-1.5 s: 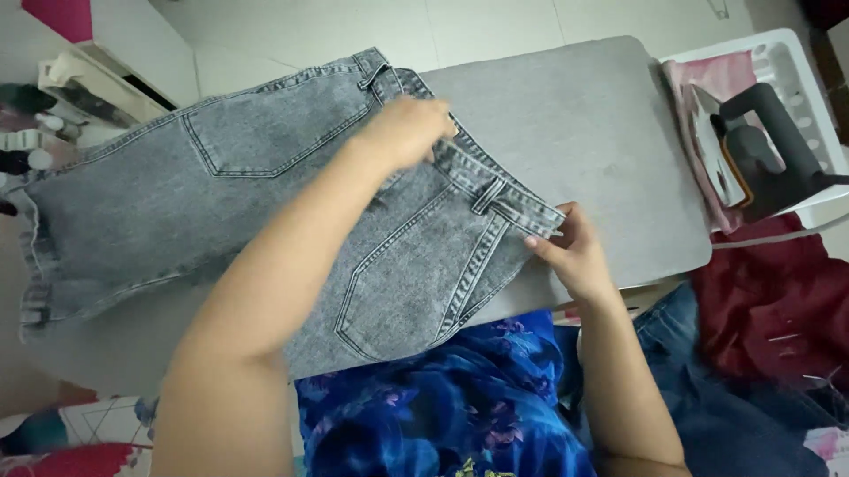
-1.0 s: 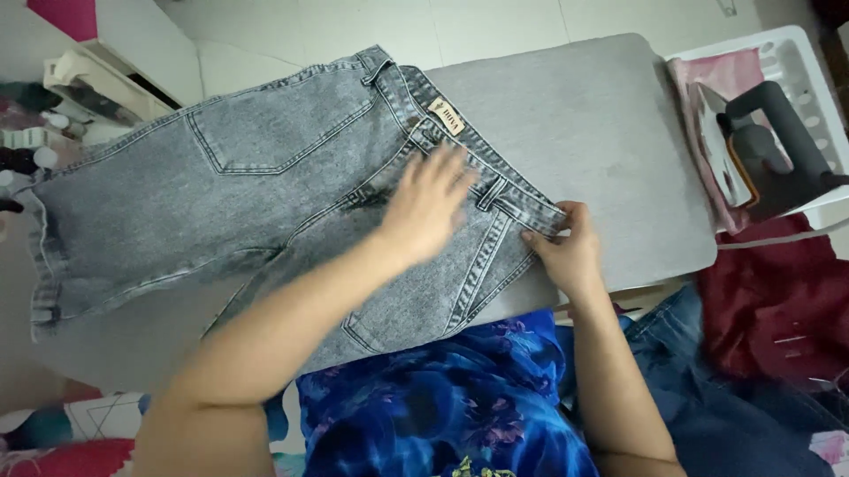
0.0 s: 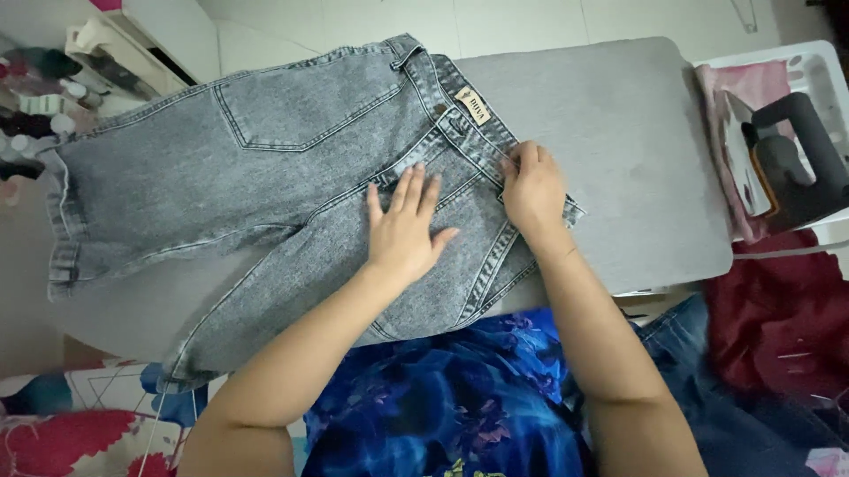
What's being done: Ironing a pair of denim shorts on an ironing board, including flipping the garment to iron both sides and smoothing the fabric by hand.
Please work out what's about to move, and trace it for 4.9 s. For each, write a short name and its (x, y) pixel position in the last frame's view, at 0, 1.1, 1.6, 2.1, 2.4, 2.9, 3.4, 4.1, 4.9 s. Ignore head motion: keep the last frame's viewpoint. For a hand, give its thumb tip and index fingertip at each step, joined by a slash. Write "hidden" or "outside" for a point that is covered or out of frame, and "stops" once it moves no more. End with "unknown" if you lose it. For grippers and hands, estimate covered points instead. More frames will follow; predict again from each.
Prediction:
dark grey and chrome corded iron: (780, 162) (775, 150) (757, 93) (462, 175) (451, 175) (445, 181) (423, 191) (413, 201) (375, 256)
left hand: (458, 230)/(440, 177) (421, 232)/(413, 190) (370, 237)/(359, 203) (365, 240)/(351, 210) (364, 239)/(348, 209) (327, 239)/(321, 227) (314, 242)/(312, 227) (311, 242)/(310, 226) (294, 243)/(310, 225)
right hand: (507, 159)/(516, 160) (795, 131)/(834, 110) (766, 73)/(788, 72) (432, 198)/(452, 169) (422, 200)/(449, 172) (412, 202)/(438, 173) (387, 212)/(414, 181) (383, 232)/(403, 198) (336, 300)/(365, 282)

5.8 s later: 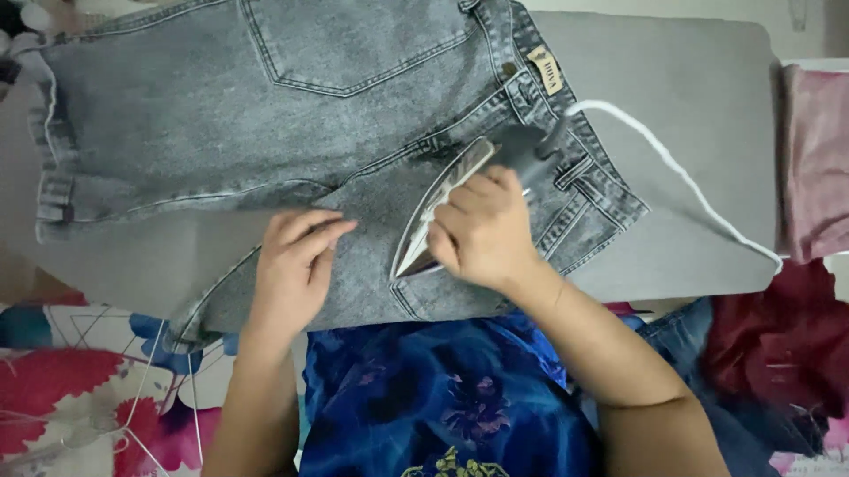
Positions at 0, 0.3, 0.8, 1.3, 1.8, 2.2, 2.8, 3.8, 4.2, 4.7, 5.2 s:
dark grey and chrome corded iron: (471, 201) (448, 205) (448, 187) (442, 191) (441, 218) (440, 238) (501, 202) (693, 220) (635, 204) (649, 180) (677, 250)
left hand: (323, 235)/(353, 223) (321, 236)/(331, 210) (297, 233)/(285, 226) (312, 255)/(295, 235) (322, 253)/(297, 219) (325, 237)/(299, 216) (379, 255)/(385, 236) (480, 298)/(486, 242) (495, 296)/(507, 238) (494, 294)/(506, 237) (457, 280)/(463, 240)
right hand: (426, 237)/(449, 240) (413, 239)/(436, 242) (400, 190)/(420, 196) (397, 204)/(422, 207) (414, 259)/(441, 258) (418, 284)/(444, 285) (476, 245)/(500, 249) (734, 211)/(722, 255) (611, 223)/(633, 229) (623, 173)/(639, 192) (647, 210)/(707, 231)

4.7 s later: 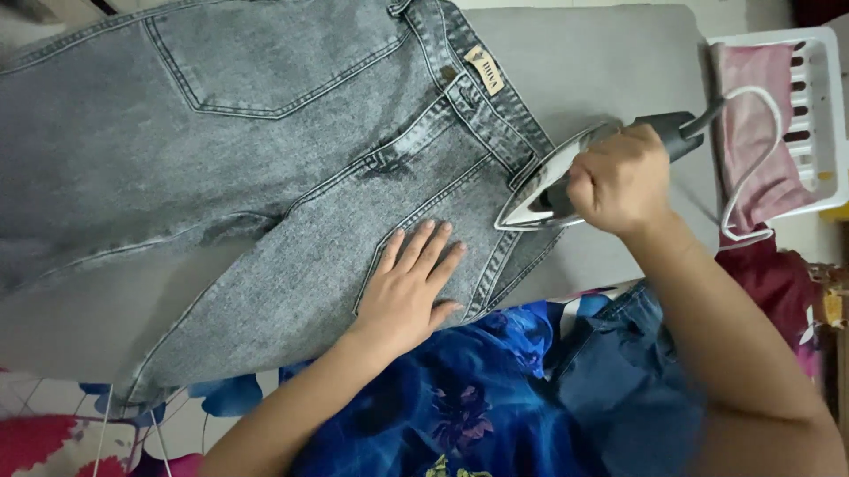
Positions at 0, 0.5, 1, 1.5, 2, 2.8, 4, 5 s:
dark grey and chrome corded iron: (594, 175) (628, 238) (611, 226) (608, 224) (603, 226) (599, 222) (559, 183) (524, 156)
left hand: (458, 305)/(463, 246) (418, 297)/(419, 256) (409, 297)/(412, 258) (413, 298)/(413, 261) (413, 300)/(414, 264) (412, 301)/(413, 263) (404, 283)/(408, 249) (394, 146)/(388, 140)
right hand: (569, 172)/(586, 187) (597, 203)/(654, 217) (583, 200)/(624, 195) (582, 200)/(615, 196) (574, 197)/(607, 193) (576, 182)/(617, 186) (529, 146)/(572, 136) (497, 113)/(533, 109)

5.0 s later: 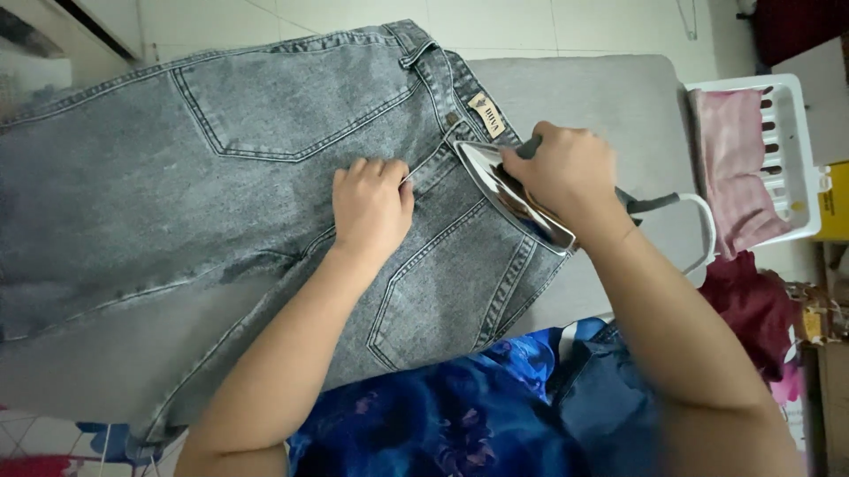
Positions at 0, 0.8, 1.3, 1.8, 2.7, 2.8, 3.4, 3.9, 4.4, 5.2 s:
dark grey and chrome corded iron: (528, 193) (498, 200) (490, 213) (484, 235) (462, 225) (461, 225) (468, 214) (497, 207) (517, 196) (609, 278)
left hand: (406, 185)/(401, 179) (405, 188)/(400, 183) (407, 190)/(397, 188) (393, 194)/(390, 179) (366, 189)/(365, 168) (370, 198)/(366, 182) (380, 204)/(378, 190) (443, 222)/(441, 189) (457, 237)/(446, 181) (482, 237)/(468, 181)
right hand: (503, 155)/(534, 151) (467, 169)/(503, 160) (464, 180)/(501, 179) (459, 203)/(495, 201) (441, 202)/(477, 197) (442, 203)/(476, 196) (448, 189)/(488, 178) (476, 168)/(522, 168) (504, 142)/(540, 165) (597, 243)/(629, 247)

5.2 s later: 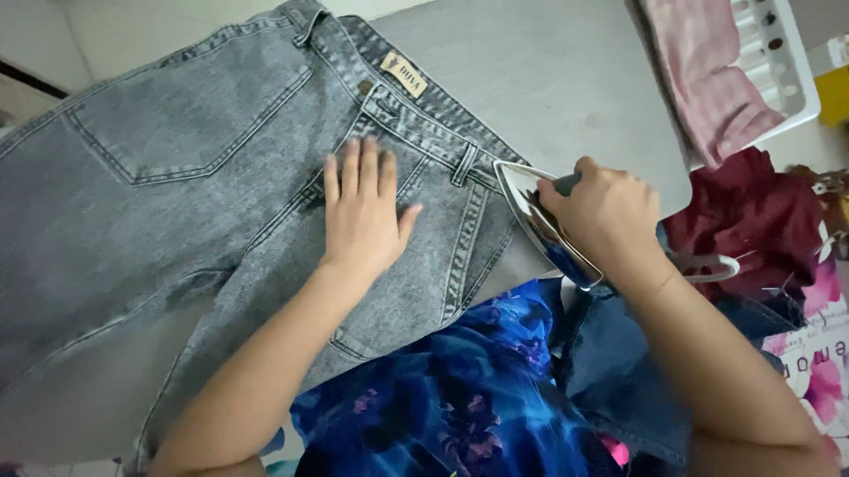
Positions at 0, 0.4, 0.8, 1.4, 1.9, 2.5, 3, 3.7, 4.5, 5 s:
dark grey and chrome corded iron: (564, 221) (619, 249) (612, 166) (529, 108) (484, 125) (508, 114) (525, 85) (503, 82) (503, 79) (517, 87)
left hand: (422, 208)/(390, 153) (466, 163)/(461, 129) (462, 207)/(470, 199) (461, 226)/(475, 224) (464, 217)/(475, 219) (458, 215)/(467, 217) stops
right hand: (541, 187)/(581, 184) (592, 216)/(627, 213) (587, 150)/(617, 131) (481, 99)/(510, 80) (432, 115)/(458, 90) (466, 107)/(485, 83) (486, 116)/(507, 91) (460, 117)/(487, 93) (465, 113)/(491, 95) (472, 110)/(497, 87)

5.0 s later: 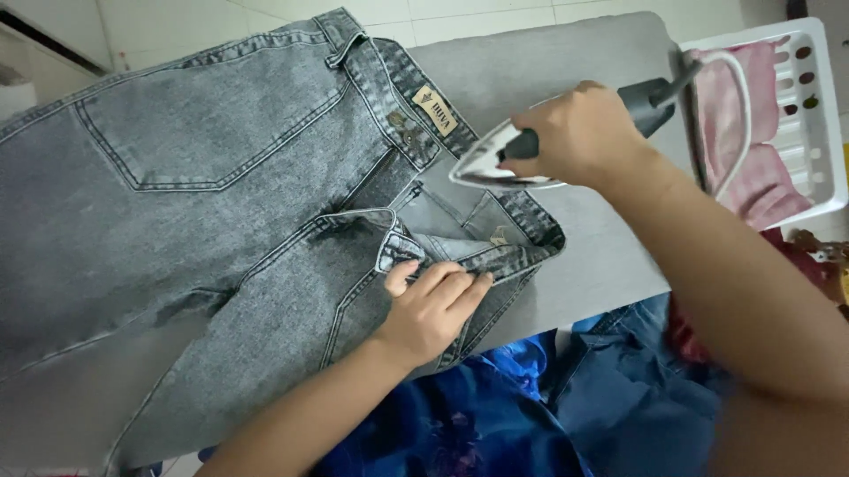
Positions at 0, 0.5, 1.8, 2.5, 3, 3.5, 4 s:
grey denim shorts: (245, 273) (251, 275) (244, 286) (249, 290) (250, 290) (249, 283) (248, 276)
dark grey and chrome corded iron: (557, 143) (549, 180) (541, 173) (667, 192) outside (826, 165) (804, 188)
left hand: (484, 274)/(486, 286) (489, 275)/(489, 286) (480, 282)/(491, 279) (481, 288)/(494, 292) (466, 285)/(493, 278) (465, 277)/(482, 261) (471, 245)/(452, 186)
right hand: (506, 158)/(536, 140) (507, 136)/(563, 127) (503, 125)/(563, 131) (635, 133)/(695, 132) outside (814, 110)/outside (717, 150)/(748, 108)

